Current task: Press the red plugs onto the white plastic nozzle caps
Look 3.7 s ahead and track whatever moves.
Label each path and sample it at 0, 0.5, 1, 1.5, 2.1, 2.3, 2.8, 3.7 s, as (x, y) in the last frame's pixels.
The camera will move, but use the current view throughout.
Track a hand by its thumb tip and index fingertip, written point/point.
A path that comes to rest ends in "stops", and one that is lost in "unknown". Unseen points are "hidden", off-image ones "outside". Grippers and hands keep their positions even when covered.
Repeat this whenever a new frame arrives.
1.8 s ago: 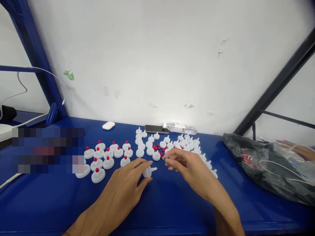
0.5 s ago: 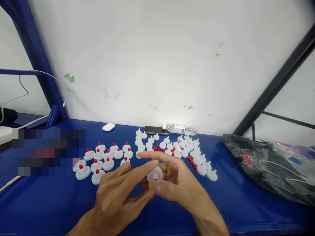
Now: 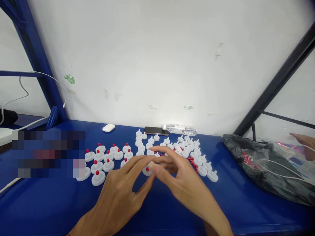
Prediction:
white plastic nozzle cap: (148, 170) (143, 174) (137, 171) (131, 169) stops
white plastic nozzle cap: (202, 171) (202, 170) (192, 167) (153, 179) (152, 180) (152, 179) (153, 176) (161, 189)
small red plug: (147, 169) (140, 167) (136, 166) (132, 164) stops
small red plug: hidden hidden hidden hidden (188, 167) (179, 169) (160, 172) (164, 198)
left hand: (150, 170)/(154, 158) (138, 175)/(147, 176) (146, 167)/(148, 160) (153, 183)/(159, 166) (151, 183)/(158, 172) (150, 182)/(157, 171) (155, 180)/(158, 171) (158, 194)/(167, 175)
right hand: (150, 165)/(148, 151) (202, 163)/(202, 166) (195, 162)/(195, 167) (189, 161)/(188, 163) (190, 168)/(191, 173) (180, 166)/(180, 171) (158, 172)/(158, 172) (157, 218)/(143, 167)

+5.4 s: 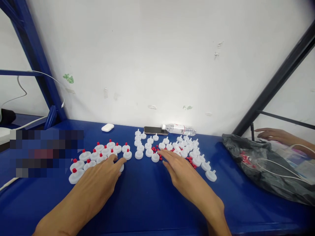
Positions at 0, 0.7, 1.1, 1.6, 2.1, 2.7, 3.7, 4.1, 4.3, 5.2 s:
white plastic nozzle cap: (156, 157) (156, 157) (156, 157) (152, 180) (151, 174) (152, 175) (157, 178) (154, 180) (153, 175) (114, 170)
small red plug: hidden hidden hidden hidden (158, 167) (157, 172) (156, 185) hidden hidden hidden
right hand: (167, 163)/(158, 152) (169, 166)/(160, 156) (162, 172)/(160, 173) (156, 174)/(151, 175) (155, 169)/(154, 169) (153, 173)/(156, 175) (154, 198)/(148, 157) (147, 188)/(151, 160) (145, 177)/(148, 164) (205, 160)/(204, 159)

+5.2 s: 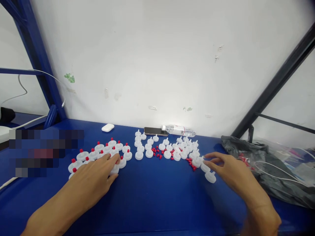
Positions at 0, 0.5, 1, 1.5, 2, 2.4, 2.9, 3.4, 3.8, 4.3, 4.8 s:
white plastic nozzle cap: (210, 177) (202, 174) (148, 182) (149, 187) (150, 184) (150, 181) (160, 185) (162, 184) (161, 183) (136, 177) (129, 175)
small red plug: hidden hidden hidden (191, 169) (163, 173) (158, 179) (160, 184) (162, 190) (162, 187) (139, 173) (131, 170)
right hand: (205, 161)/(204, 160) (202, 170)/(199, 169) (188, 164)/(185, 166) (194, 171)/(192, 173) (162, 175)/(159, 173) (156, 181)/(156, 182) (165, 189)/(158, 151) (155, 208)/(147, 155) (149, 202)/(147, 161) (199, 152)/(199, 155) (203, 165)/(206, 171)

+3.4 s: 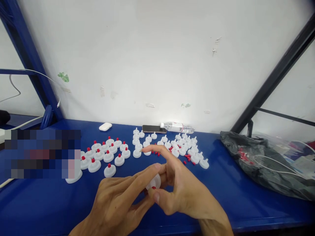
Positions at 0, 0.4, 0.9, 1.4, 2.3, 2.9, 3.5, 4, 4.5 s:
white plastic nozzle cap: (154, 182) (153, 181) (132, 175) (126, 173) (114, 170) stops
white plastic nozzle cap: (204, 164) (204, 164) (204, 164) (202, 166) (148, 177) (149, 181) (149, 179) (148, 176) (155, 182)
small red plug: (154, 188) (153, 185) (135, 171) (127, 169) (113, 165) stops
small red plug: hidden hidden hidden hidden hidden (184, 167) (162, 174) (160, 173) (161, 184)
left hand: (153, 184)/(161, 168) (153, 184)/(156, 170) (130, 177)/(138, 172) unknown
right hand: (150, 206)/(142, 153) (143, 200)/(142, 158) (197, 149)/(197, 151) (201, 161)/(204, 167) (187, 165)/(184, 166) (187, 168)/(185, 170) (159, 177)/(158, 171) (157, 175)/(159, 167) (156, 197)/(155, 168)

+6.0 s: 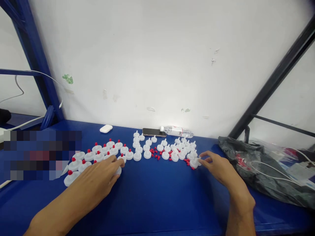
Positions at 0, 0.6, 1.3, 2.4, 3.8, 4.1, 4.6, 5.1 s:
white plastic nozzle cap: (194, 163) (189, 164) (188, 160) (150, 177) (146, 173) (147, 174) (154, 185) (155, 187)
small red plug: hidden (191, 172) (191, 172) (184, 166) (158, 168) (157, 171) (160, 191) (159, 192)
left hand: (115, 167)/(123, 169) (134, 172)/(139, 173) (144, 177)/(152, 171) (151, 180)/(157, 172) (151, 177)/(151, 158) (151, 179)/(152, 163) (147, 187)/(153, 181) unknown
right hand: (201, 160)/(199, 159) (191, 159)/(188, 161) (189, 152)/(189, 161) (187, 168)/(185, 171) (157, 168)/(162, 167) (157, 174)/(160, 172) (157, 204)/(144, 157) (154, 212)/(141, 165)

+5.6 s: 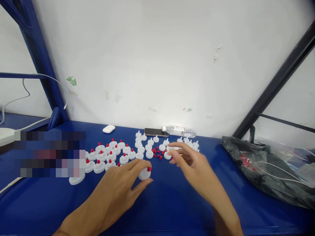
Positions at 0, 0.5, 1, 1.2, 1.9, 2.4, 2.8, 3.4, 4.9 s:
white plastic nozzle cap: (145, 174) (132, 176) (123, 174) stops
white plastic nozzle cap: (201, 162) (200, 162) (178, 176) (178, 176) (178, 176) (178, 176) (178, 176) (164, 184) (151, 178)
small red plug: (149, 169) (137, 171) (126, 169) (121, 169) stops
small red plug: hidden hidden hidden (186, 162) (178, 166) (174, 166) (175, 171) (169, 180) (154, 173)
left hand: (148, 176)/(151, 169) (131, 178)/(138, 174) (124, 173)/(130, 167) (141, 181)/(144, 177) (150, 187)/(154, 180) (155, 186)/(160, 178) (162, 201)/(173, 190) (161, 200)/(171, 188) (157, 181)/(160, 155)
right hand: (172, 152)/(167, 147) (202, 157)/(199, 156) (186, 162)/(182, 164) (193, 163)/(188, 162) (183, 165)/(179, 164) (177, 166)/(173, 163) (177, 169)/(175, 174) (174, 181)/(169, 183) (153, 176)/(151, 179)

